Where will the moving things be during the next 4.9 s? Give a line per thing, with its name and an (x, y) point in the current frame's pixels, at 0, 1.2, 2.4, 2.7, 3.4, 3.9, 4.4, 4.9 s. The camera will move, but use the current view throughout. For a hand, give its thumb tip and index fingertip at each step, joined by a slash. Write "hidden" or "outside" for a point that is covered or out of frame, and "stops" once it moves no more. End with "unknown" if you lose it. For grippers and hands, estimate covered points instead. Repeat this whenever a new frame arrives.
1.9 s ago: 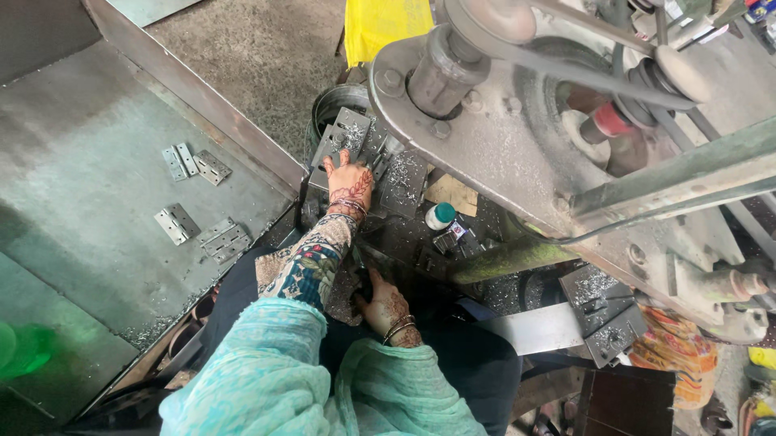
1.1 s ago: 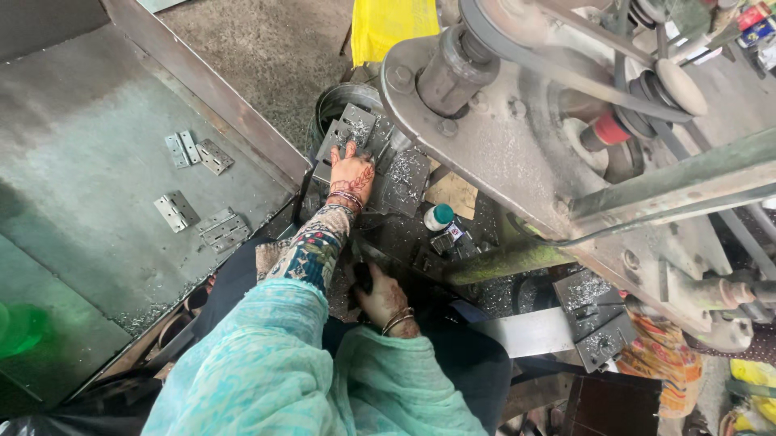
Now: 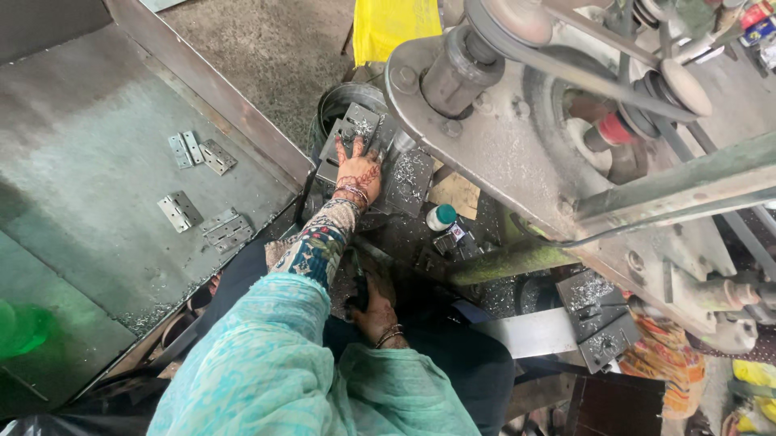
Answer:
black-gripped machine lever: (361, 288) (368, 273) (368, 250) (364, 274) (362, 280) (363, 274) (361, 290) (354, 292)
steel butt hinge: (384, 148) (368, 203) (381, 180) (383, 165) (382, 158) (385, 156) (387, 151) (386, 146)
left hand: (374, 167)/(382, 150) (356, 222)/(362, 210) (366, 199)/(364, 188) (370, 181)/(367, 180) (368, 171)/(369, 168) (368, 177)/(370, 164) (371, 176)/(376, 162) (374, 172)/(380, 157)
right hand: (352, 302)/(371, 260) (359, 291)/(374, 259) (367, 263)/(374, 234) (358, 294)/(373, 261) (356, 301)/(368, 272) (358, 294)/(372, 264) (350, 312)/(371, 275) (346, 307)/(364, 274)

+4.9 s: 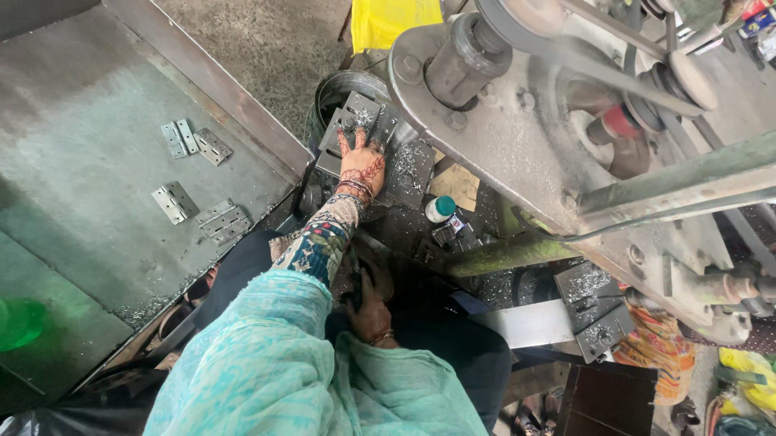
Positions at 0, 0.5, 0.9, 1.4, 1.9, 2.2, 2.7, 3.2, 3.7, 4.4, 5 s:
black-gripped machine lever: (355, 283) (376, 259) (374, 258) (374, 260) (373, 261) (370, 262) (360, 285) (362, 266) (363, 273) (361, 280) (365, 266)
steel butt hinge: (227, 225) (227, 215) (227, 209) (247, 199) (391, 173) (391, 169) (390, 148) (387, 147) (388, 138) (388, 132) (368, 183)
left hand: (376, 163)/(382, 146) (254, 183)/(255, 162) (235, 228)/(237, 213) (243, 201)/(234, 179) (377, 207)/(389, 181) (373, 185)/(369, 166) (372, 166)/(373, 154) (370, 157)/(372, 149) (372, 158)/(379, 144) (376, 154)/(382, 135) (351, 204)/(355, 192)
right hand: (347, 298)/(365, 265) (368, 277)/(381, 247) (368, 276)/(379, 246) (366, 274)/(377, 245) (366, 277)/(376, 243) (362, 278)/(375, 246) (348, 300)/(369, 259) (357, 282)/(369, 244) (354, 288)/(372, 248) (347, 298)/(368, 261) (359, 284)/(371, 250)

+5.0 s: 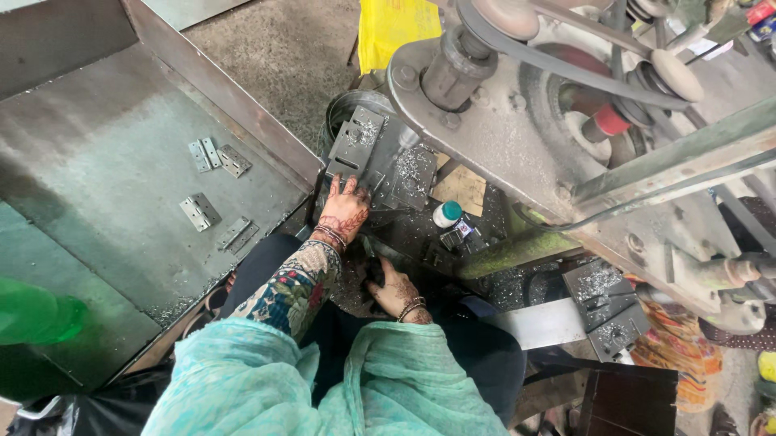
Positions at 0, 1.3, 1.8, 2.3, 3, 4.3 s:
steel butt hinge: (373, 184) (393, 167) (392, 161) (395, 147) (392, 142) hidden
steel butt hinge: (239, 235) (239, 235) (239, 235) (239, 235) (239, 235) (278, 190)
left hand: (359, 209)/(364, 197) (377, 181)/(380, 173) (377, 172)/(378, 164) (380, 166)/(385, 154) (384, 166)/(387, 155) (256, 192)/(243, 175)

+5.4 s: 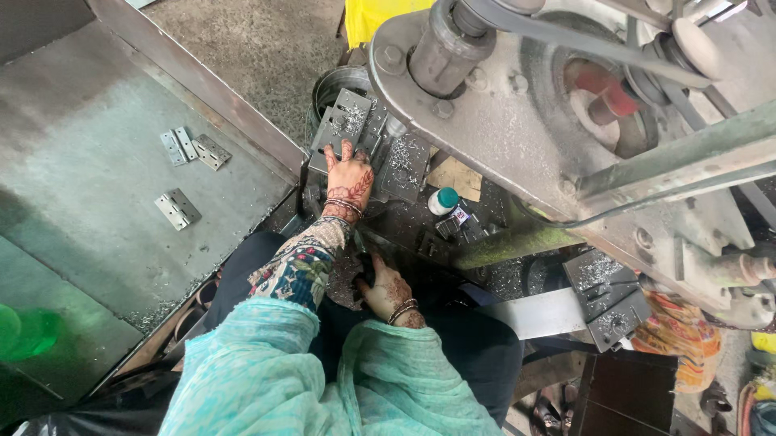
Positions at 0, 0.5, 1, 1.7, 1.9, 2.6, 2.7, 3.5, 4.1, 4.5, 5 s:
black-gripped machine lever: (366, 265) (365, 270) (362, 282) (358, 282) (362, 268) (373, 261) (374, 250) (366, 240) (358, 286) (363, 267) (363, 273)
steel butt hinge: (377, 151) (375, 147) (376, 145) (375, 132) (370, 153) (360, 202) (372, 209) (364, 171) (376, 160) (376, 153) (372, 148)
left hand: (363, 174)/(361, 172) (364, 163)/(364, 157) (364, 163)/(372, 148) (366, 155)/(371, 138) (357, 178)/(362, 163) (355, 212)/(358, 193) (354, 207)/(355, 196) (349, 195)/(354, 175) (361, 173)/(363, 162) (359, 170)/(363, 159) (360, 165)/(363, 154)
right hand: (359, 286)/(373, 252) (360, 289)/(374, 254) (353, 293)/(370, 259) (348, 294)/(366, 254) (356, 290)/(368, 252) (369, 269)/(380, 245) (386, 244)/(394, 222) (366, 235)/(369, 219) (348, 299)/(366, 259) (359, 290)/(370, 253) (356, 290)/(368, 249)

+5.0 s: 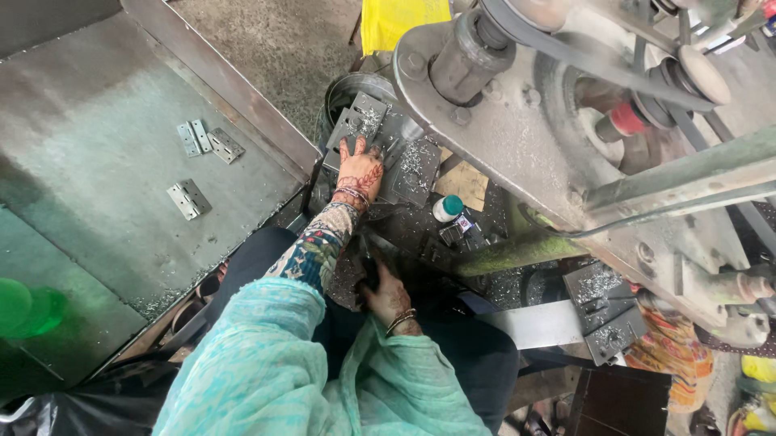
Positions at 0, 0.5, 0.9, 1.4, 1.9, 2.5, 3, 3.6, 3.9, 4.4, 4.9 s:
black-gripped machine lever: (370, 270) (368, 280) (366, 280) (382, 266) (371, 265) (374, 261) (379, 256) (373, 258) (365, 279) (374, 276) (364, 283)
steel butt hinge: (189, 199) (189, 199) (189, 199) (189, 199) (182, 186) (251, 192) (408, 175) (411, 159) (409, 159) (409, 160) (408, 151)
left hand: (374, 165)/(377, 155) (379, 163)/(387, 146) (383, 160)/(388, 146) (280, 175)/(274, 151) (206, 210)/(198, 188) (240, 194)/(225, 164) (372, 203)/(386, 171) (369, 178)/(373, 162) (368, 179)/(374, 158) (364, 183)/(372, 162) (371, 173)/(376, 149)
right hand: (363, 287)/(377, 247) (356, 295)/(376, 260) (356, 294)/(372, 259) (375, 282)/(386, 253) (368, 280)/(379, 251) (366, 274)/(377, 246) (369, 274)/(382, 246) (363, 275)/(380, 250) (353, 296)/(371, 268) (360, 290)/(381, 253) (353, 290)/(373, 263)

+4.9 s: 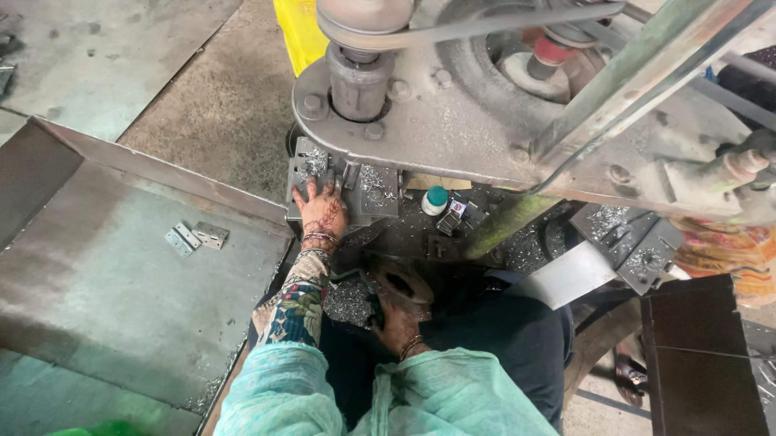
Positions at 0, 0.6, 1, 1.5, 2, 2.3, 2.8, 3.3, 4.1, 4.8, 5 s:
black-gripped machine lever: (376, 309) (373, 300) (369, 290) (373, 309) (368, 291) (370, 287) (373, 284) (373, 284) (367, 295) (368, 312) (368, 336)
steel butt hinge: (350, 177) (347, 174) (347, 170) (349, 172) (346, 187) (349, 220) (361, 248) (361, 209) (342, 194) (337, 195) (331, 188)
left hand: (342, 203)/(338, 179) (342, 194)/(342, 175) (340, 192)/(340, 176) (345, 191)/(344, 171) (341, 222)/(336, 209) (340, 244)/(341, 231) (340, 248)/(339, 231) (326, 225)/(326, 200) (335, 214)/(338, 204) (334, 210)/(337, 200) (332, 210)/(336, 196)
right hand: (372, 318)/(380, 285) (371, 317)/(377, 282) (370, 313)/(375, 275) (370, 318)/(380, 282) (370, 309)/(372, 277) (370, 305)/(374, 273) (370, 265)/(378, 236) (363, 237)/(361, 221) (370, 316)/(378, 275) (372, 332)/(376, 297) (367, 350)/(374, 311)

